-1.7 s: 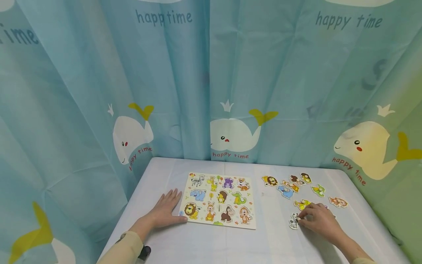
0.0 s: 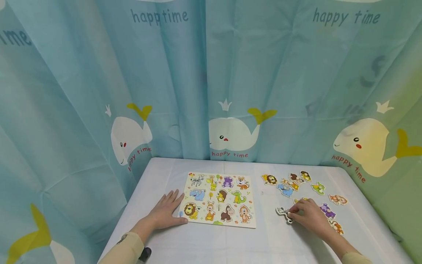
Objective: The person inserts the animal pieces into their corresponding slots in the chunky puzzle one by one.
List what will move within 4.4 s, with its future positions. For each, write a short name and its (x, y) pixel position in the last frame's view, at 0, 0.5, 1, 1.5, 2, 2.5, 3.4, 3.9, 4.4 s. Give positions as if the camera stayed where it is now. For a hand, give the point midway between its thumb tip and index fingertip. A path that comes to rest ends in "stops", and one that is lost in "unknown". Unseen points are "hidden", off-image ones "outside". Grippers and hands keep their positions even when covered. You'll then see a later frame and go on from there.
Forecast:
zebra puzzle piece: (284, 214) (279, 214) (279, 215) (278, 215) (278, 215) (258, 193) (214, 182) (204, 181) (195, 182)
right hand: (289, 216) (282, 218) (281, 217) (280, 216) (280, 216) (259, 195) (216, 182) (207, 181) (199, 181)

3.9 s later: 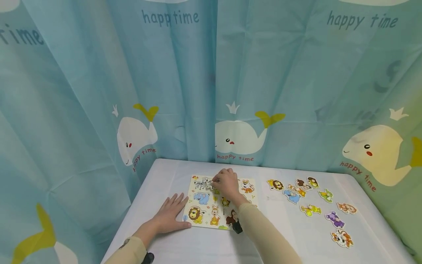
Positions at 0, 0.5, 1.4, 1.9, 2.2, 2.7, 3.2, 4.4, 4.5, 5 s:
zebra puzzle piece: (209, 184) (200, 185) stops
right hand: (212, 184) (203, 184) (200, 184) (200, 184) (200, 185) (209, 176) (233, 170) (291, 179) (296, 182) (310, 200)

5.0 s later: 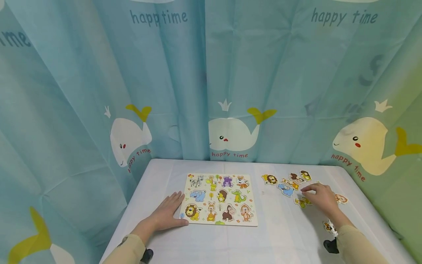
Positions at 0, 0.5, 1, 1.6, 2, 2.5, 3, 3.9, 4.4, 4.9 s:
yellow giraffe puzzle piece: (302, 202) (301, 202) (302, 202) (301, 203) (301, 203) (301, 203) (301, 203) (280, 190) (257, 183) (238, 180)
right hand: (303, 193) (305, 201) (304, 201) (304, 205) (304, 204) (304, 204) (304, 204) (284, 190) (260, 183) (240, 180)

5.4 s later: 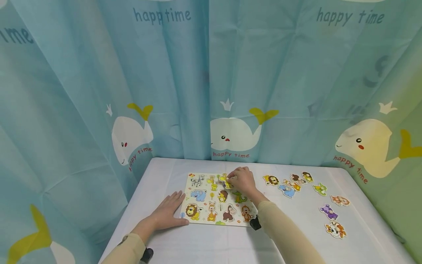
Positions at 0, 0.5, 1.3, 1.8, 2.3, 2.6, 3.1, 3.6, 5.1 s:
yellow giraffe puzzle piece: (225, 181) (217, 182) (213, 182) stops
right hand: (227, 181) (221, 181) (215, 182) (214, 182) (214, 183) (214, 183) (214, 184) (217, 179) (275, 179)

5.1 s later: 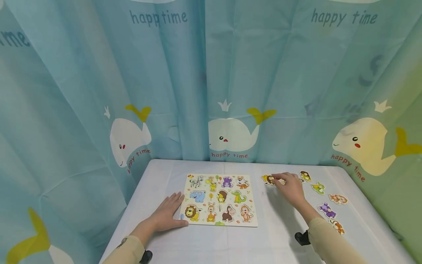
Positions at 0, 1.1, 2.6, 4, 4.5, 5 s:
purple hippo puzzle piece: (327, 210) (326, 210) (314, 205) (306, 205) (298, 195) (283, 188)
right hand: (274, 179) (331, 209) (320, 205) (311, 206) (303, 197) (287, 189)

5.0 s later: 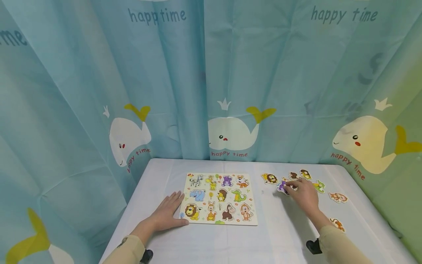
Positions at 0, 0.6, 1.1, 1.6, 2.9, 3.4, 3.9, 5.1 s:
purple hippo puzzle piece: (283, 187) (262, 180) (251, 179) (244, 178) (236, 179) (230, 180) (228, 181) (225, 181)
right hand: (287, 188) (265, 180) (253, 179) (246, 179) (238, 179) (233, 180) (231, 181) (228, 181)

